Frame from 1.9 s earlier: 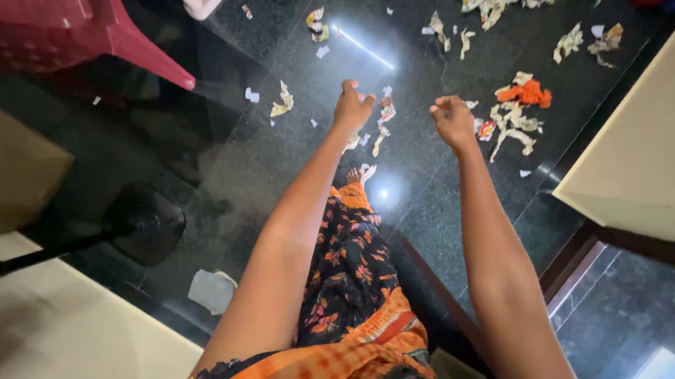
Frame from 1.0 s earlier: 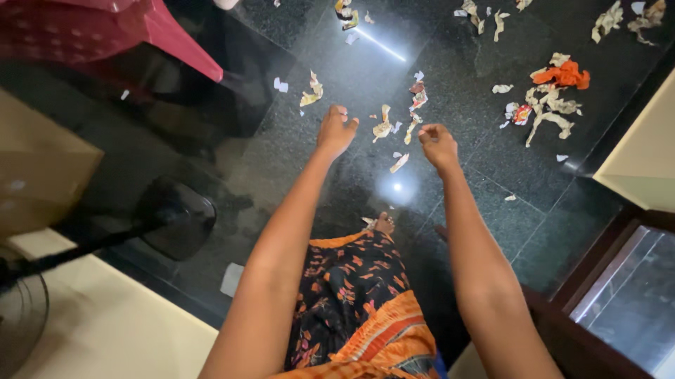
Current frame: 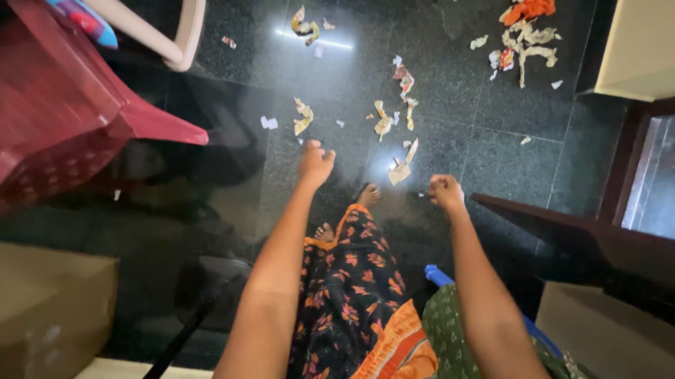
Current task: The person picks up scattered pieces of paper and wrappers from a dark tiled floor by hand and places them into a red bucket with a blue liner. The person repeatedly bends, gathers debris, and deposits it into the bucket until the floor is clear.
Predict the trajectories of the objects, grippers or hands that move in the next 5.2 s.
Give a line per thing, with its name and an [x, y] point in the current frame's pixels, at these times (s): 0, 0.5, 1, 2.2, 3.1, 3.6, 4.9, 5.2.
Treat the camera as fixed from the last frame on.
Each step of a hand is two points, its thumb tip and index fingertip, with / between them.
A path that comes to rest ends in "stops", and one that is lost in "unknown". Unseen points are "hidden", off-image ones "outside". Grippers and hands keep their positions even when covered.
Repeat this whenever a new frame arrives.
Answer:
crumpled yellowish paper scraps: [305, 116] [305, 116] [305, 116] [339, 130] [390, 169] [401, 149] outside outside
white paper scrap: [269, 123] [269, 123] [269, 123] [301, 153] [338, 142] hidden outside hidden
crumpled cream paper: [399, 173] [399, 173] [399, 173] [399, 173] [389, 171] [401, 152] hidden hidden
left hand: [332, 151]/[317, 142] [321, 137]/[312, 129] [287, 124]/[278, 120] [297, 150]/[301, 145] [334, 142]/[333, 136] [340, 146]/[338, 142] outside outside
right hand: [432, 181]/[432, 179] [382, 143]/[384, 142] [321, 126]/[325, 116] [345, 138]/[344, 128] [395, 176]/[400, 168] [401, 161]/[408, 146] [363, 4]/outside outside

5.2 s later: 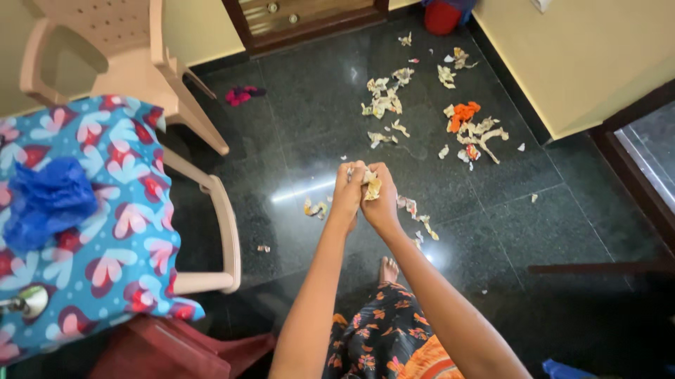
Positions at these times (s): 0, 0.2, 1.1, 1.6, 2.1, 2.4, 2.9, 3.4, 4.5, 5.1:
crumpled yellowish paper scraps: [370, 184] [379, 144] outside outside outside outside outside outside hidden hidden
left hand: [359, 165]/[362, 166] [356, 132]/[361, 132] outside outside outside outside outside outside outside [370, 26]/[361, 42]
right hand: [363, 181]/[367, 171] [366, 143]/[371, 132] outside outside outside outside outside outside outside [337, 53]/[341, 56]

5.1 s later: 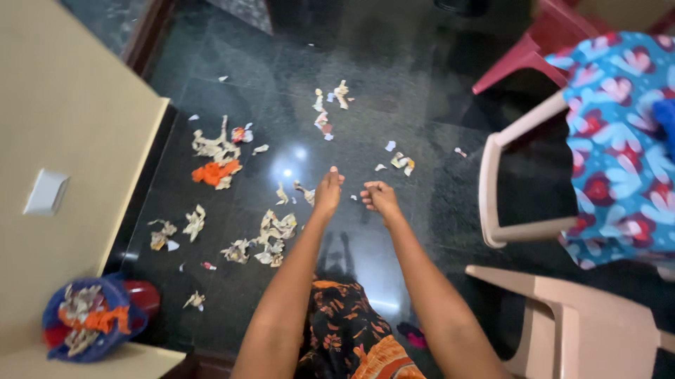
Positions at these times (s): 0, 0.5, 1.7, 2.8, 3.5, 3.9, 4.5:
crumpled yellow printed wrapper: [403, 163] [403, 163] [403, 163] hidden [383, 180] [384, 124] hidden
small red and white wrapper: [460, 152] [460, 152] [460, 152] hidden [397, 175] hidden hidden
left hand: [332, 168]/[341, 178] [385, 141]/[380, 150] [422, 152]/[418, 144] [385, 172]/[379, 164] [374, 172]/[375, 173] [376, 122]/[378, 126] [403, 89]/[408, 91]
right hand: [370, 186]/[365, 186] [415, 175]/[412, 176] [455, 159]/[456, 157] [395, 154]/[395, 146] [394, 180]/[393, 176] [390, 120]/[384, 121] [401, 102]/[389, 101]

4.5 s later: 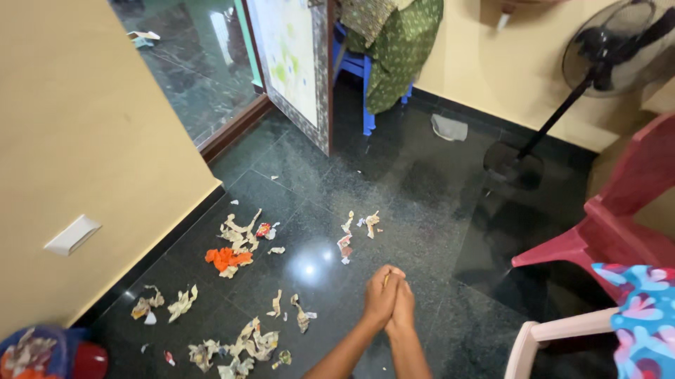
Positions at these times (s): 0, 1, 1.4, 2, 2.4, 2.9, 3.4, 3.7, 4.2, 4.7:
crumpled yellow printed wrapper: hidden [152, 356] [68, 363] outside outside hidden hidden hidden hidden hidden
left hand: [394, 273]/[400, 275] [113, 330]/[107, 314] outside outside outside outside outside [78, 320]/[77, 310] [253, 319]/[251, 308] [350, 294]/[342, 284]
right hand: [401, 275]/[390, 270] [164, 316]/[149, 313] [49, 336]/[40, 344] outside outside outside [21, 315]/[32, 317] [106, 313]/[114, 314] [277, 327]/[278, 327] [398, 312]/[396, 311]

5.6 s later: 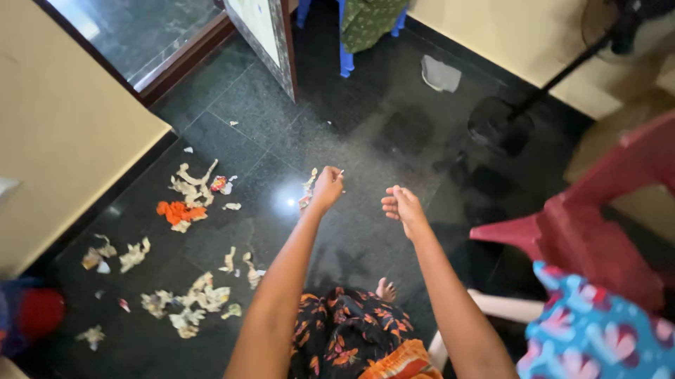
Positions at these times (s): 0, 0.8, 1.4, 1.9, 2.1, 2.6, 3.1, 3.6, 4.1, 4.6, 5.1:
crumpled red, white and yellow wrappers: [306, 198] [306, 198] [306, 198] [306, 198] [306, 198] [306, 198] [306, 198] [305, 198] [312, 191] [320, 184] [311, 188]
crumpled beige paper: [341, 180] [341, 180] [341, 180] [341, 180] [341, 180] [341, 180] [341, 180] [339, 184] [344, 157] [342, 125] [331, 153]
left hand: [342, 173]/[337, 171] [336, 140]/[323, 139] [334, 127]/[327, 129] [331, 130]/[325, 127] [333, 141]/[328, 138] [325, 165]/[318, 161] [327, 182]/[322, 176] [311, 193]/[307, 193] [317, 193]/[306, 194] [318, 187]/[310, 178] [312, 191]/[303, 190]
right hand: [396, 188]/[388, 193] [388, 117]/[383, 125] [362, 98]/[358, 108] [351, 110]/[351, 117] [352, 118]/[353, 123] [343, 126]/[340, 121] unknown

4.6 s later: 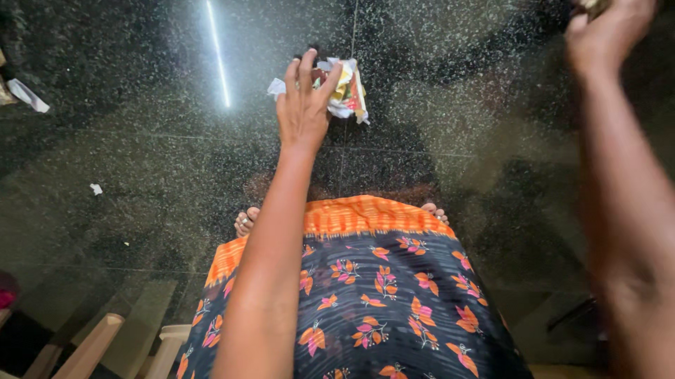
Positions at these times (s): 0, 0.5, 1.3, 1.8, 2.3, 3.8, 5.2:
crumpled red, white and yellow wrappers: [342, 88] [313, 79] [311, 116] [323, 98] [287, 122] hidden hidden
crumpled beige paper: [591, 6] [462, 52] [321, 90] [521, 12] [483, 38] hidden hidden
left hand: [325, 99]/[335, 66] [297, 101]/[278, 75] [306, 138]/[298, 121] [320, 110]/[317, 86] [287, 124]/[279, 114] unknown
right hand: [591, 20]/[601, 6] [463, 81]/[472, 72] [330, 101]/[307, 83] [493, 54]/[513, 43] [470, 68]/[477, 65] unknown

